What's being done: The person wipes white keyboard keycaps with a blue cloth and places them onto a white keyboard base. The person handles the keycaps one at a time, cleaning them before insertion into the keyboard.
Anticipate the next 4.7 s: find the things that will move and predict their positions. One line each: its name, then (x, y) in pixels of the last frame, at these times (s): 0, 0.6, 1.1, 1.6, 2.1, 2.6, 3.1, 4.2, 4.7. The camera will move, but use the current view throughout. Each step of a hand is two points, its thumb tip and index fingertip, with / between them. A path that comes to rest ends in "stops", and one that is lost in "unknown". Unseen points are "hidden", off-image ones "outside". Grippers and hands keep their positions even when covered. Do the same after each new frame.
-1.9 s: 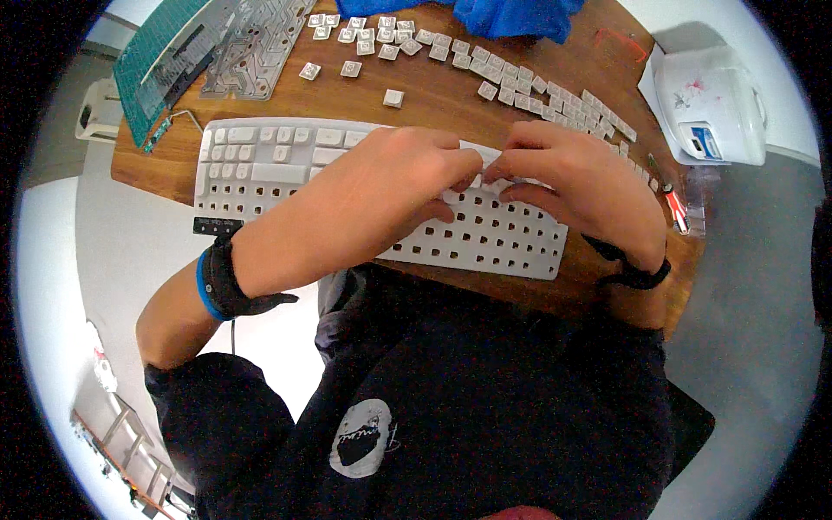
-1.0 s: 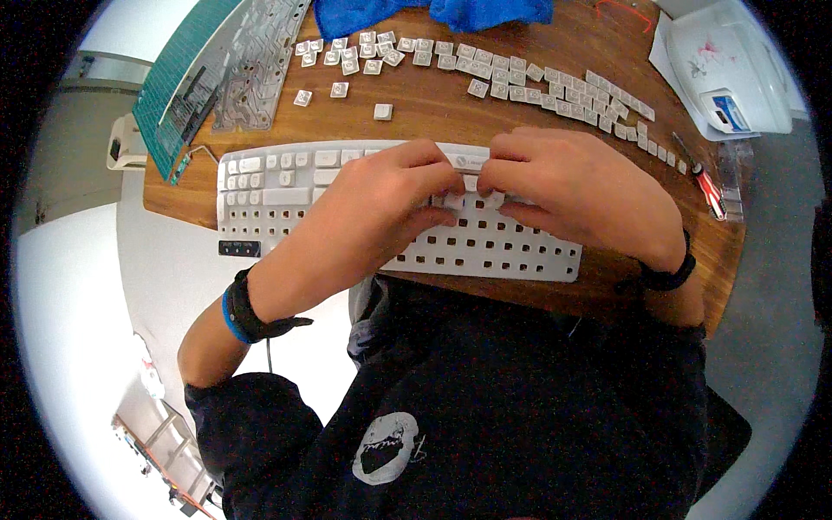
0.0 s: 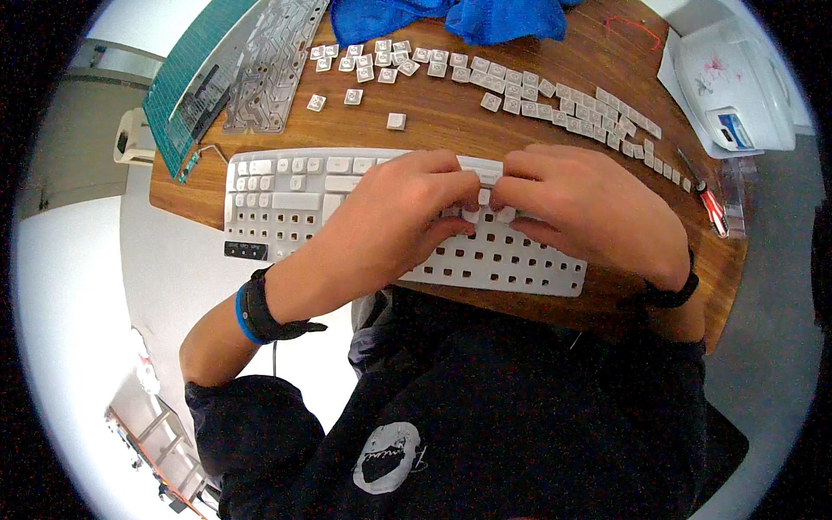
white keycap: (506, 214) (506, 214) (506, 215) (506, 216) (506, 216) (498, 215) (489, 216) (509, 207) (517, 196)
left hand: (466, 228)/(465, 207) (463, 234)/(468, 206) (464, 231)/(471, 205) (462, 234)/(467, 210) (459, 230)/(464, 214) (449, 229)/(456, 209) (441, 222)/(452, 197) (449, 216)/(451, 195) (449, 216)/(452, 194)
right hand: (524, 225)/(511, 201) (521, 222)/(513, 202) (525, 228)/(514, 203) (521, 222)/(511, 203) (526, 226)/(515, 202) (509, 226)/(515, 202) (501, 229)/(512, 210) (518, 220)/(517, 199) (520, 206)/(518, 182)

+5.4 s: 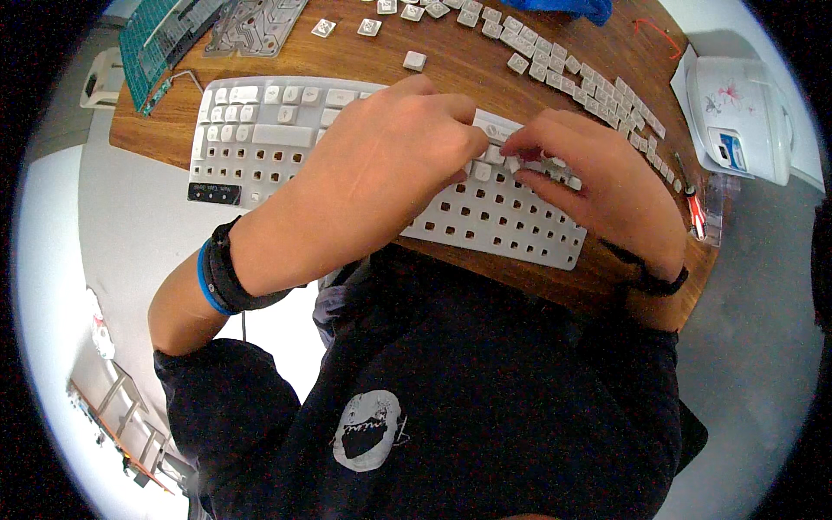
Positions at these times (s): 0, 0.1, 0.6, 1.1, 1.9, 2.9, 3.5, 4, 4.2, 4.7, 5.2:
white keycap: hidden hidden hidden hidden hidden hidden hidden hidden (573, 40) (593, 20) outside
left hand: (456, 172)/(461, 150) (456, 171)/(461, 150) (457, 168)/(462, 146) (458, 168)/(462, 148) (457, 169)/(462, 148) (444, 157)/(450, 138) (610, 68)/(609, 59) (585, 38)/(590, 35) (575, 33)/(581, 34) (623, 34)/(621, 20) outside
right hand: (526, 178)/(516, 149) (520, 186)/(512, 158) (512, 196)/(516, 179) (520, 193)/(518, 170) (521, 192)/(517, 179) (593, 66)/(592, 58) (607, 75)/(608, 62) (610, 62)/(607, 50) (615, 59)/(614, 48) (633, 43)/(633, 23) (618, 2)/outside

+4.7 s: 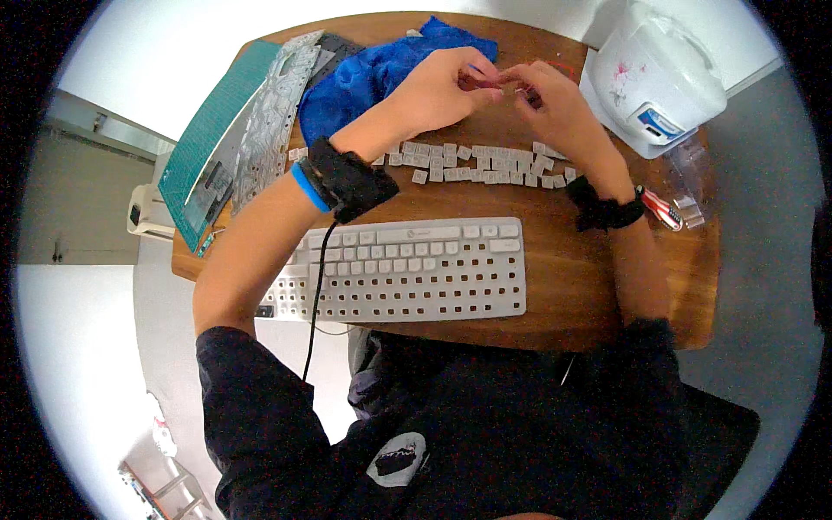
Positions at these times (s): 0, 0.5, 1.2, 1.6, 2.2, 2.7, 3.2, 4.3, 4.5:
white keycap: (476, 100) (471, 72) (459, 83) (454, 88) (452, 95) (463, 86) (453, 91) (456, 96) (448, 95)
white keycap: hidden (481, 75) (468, 84) (463, 89) (461, 95) (473, 88) (466, 93) stops
blue cloth: (380, 78) (380, 78) (380, 78) (395, 74) (397, 77) (402, 76) (394, 79) (391, 82) (388, 84)
left hand: (497, 98)/(494, 85) (468, 77)/(465, 74) (454, 85)/(455, 83) (423, 104)/(429, 75) (432, 102)/(432, 79) stops
right hand: (512, 98)/(505, 80) (471, 79)/(474, 67) (458, 92)/(457, 79) (454, 98)/(460, 83) (457, 105)/(462, 90) (458, 96)/(462, 85) (450, 103)/(460, 87) (453, 102)/(456, 88) (450, 103)/(453, 88)

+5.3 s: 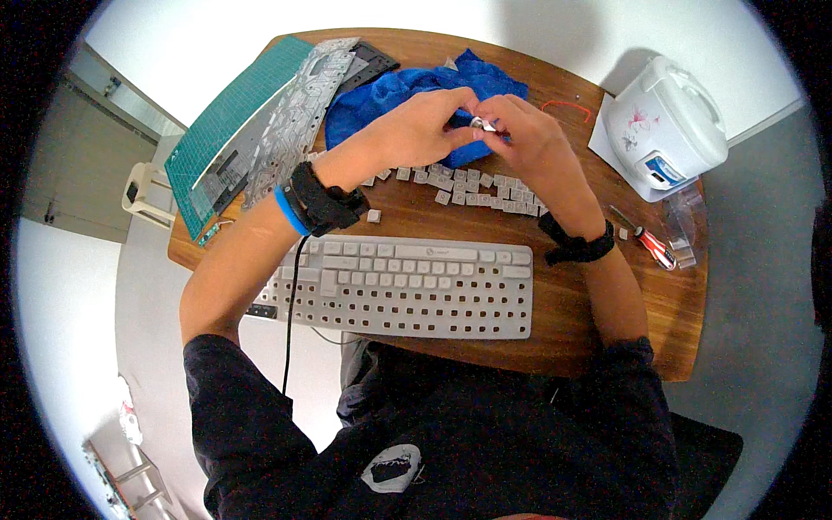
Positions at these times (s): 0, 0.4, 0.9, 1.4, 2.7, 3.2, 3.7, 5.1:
white keycap: (477, 122) (468, 113) (465, 107) (462, 101) hidden (452, 229) hidden hidden
white keycap: (489, 127) (494, 119) (483, 124) (503, 126) (505, 121) (502, 208) (491, 275) (500, 272)
left hand: (478, 134)/(481, 114) (468, 122)/(466, 111) (464, 114)/(459, 103) (463, 109)/(457, 97) (458, 104)/(450, 96) (449, 233)/(446, 215) (457, 295)/(457, 271) (455, 296)/(454, 272)
right hand: (479, 132)/(482, 113) (484, 128)/(491, 113) (482, 135)/(489, 123) (497, 129)/(498, 118) (507, 123)/(512, 111) (511, 211)/(504, 198) (496, 281)/(486, 259) (507, 275)/(498, 257)

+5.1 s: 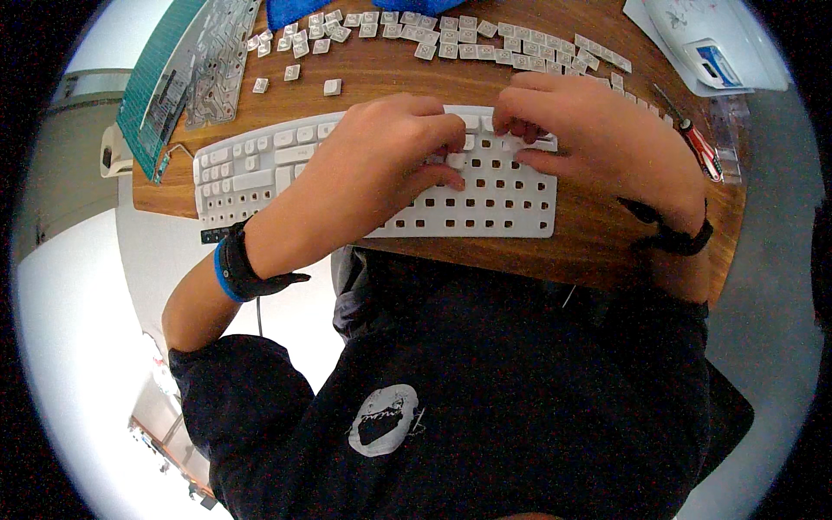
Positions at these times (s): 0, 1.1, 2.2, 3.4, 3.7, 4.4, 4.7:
white keycap: (515, 147) (486, 163) (484, 157) (491, 143) (495, 147) (480, 163) (476, 166)
left hand: (453, 179)/(450, 148) (442, 182)/(442, 164) (439, 169)/(435, 160) (448, 165)/(446, 142) (442, 165)/(440, 139) (412, 165)/(419, 124) (415, 167)/(420, 128)
right hand: (525, 153)/(511, 127) (506, 175)/(484, 144) (500, 168)/(472, 138) (502, 150)/(484, 131) (506, 157)/(489, 132) (493, 168)/(489, 150) (489, 169)/(492, 158)

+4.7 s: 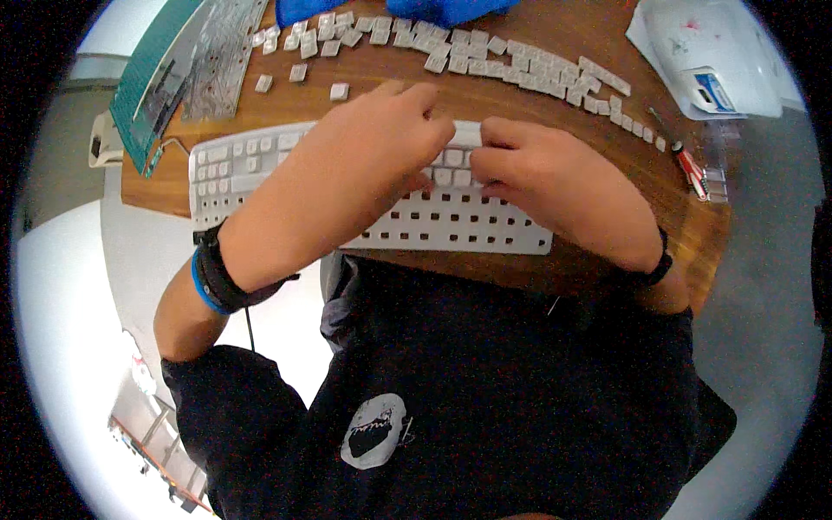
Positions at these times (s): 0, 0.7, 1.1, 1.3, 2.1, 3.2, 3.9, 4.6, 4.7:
left hand: (419, 179)/(428, 140) (420, 175)/(427, 140) (419, 176)/(431, 137) (417, 175)/(431, 135) (387, 177)/(424, 132) (388, 170)/(426, 132) (411, 206)/(430, 147) (441, 154)/(443, 142) (441, 155)/(443, 141)
right hand: (491, 184)/(495, 174) (481, 188)/(498, 161) (482, 190)/(493, 162) (484, 188)/(477, 158) (494, 186)/(483, 170) (498, 180)/(494, 174) (478, 185)/(484, 168) (490, 182)/(494, 160) (489, 184)/(492, 162)

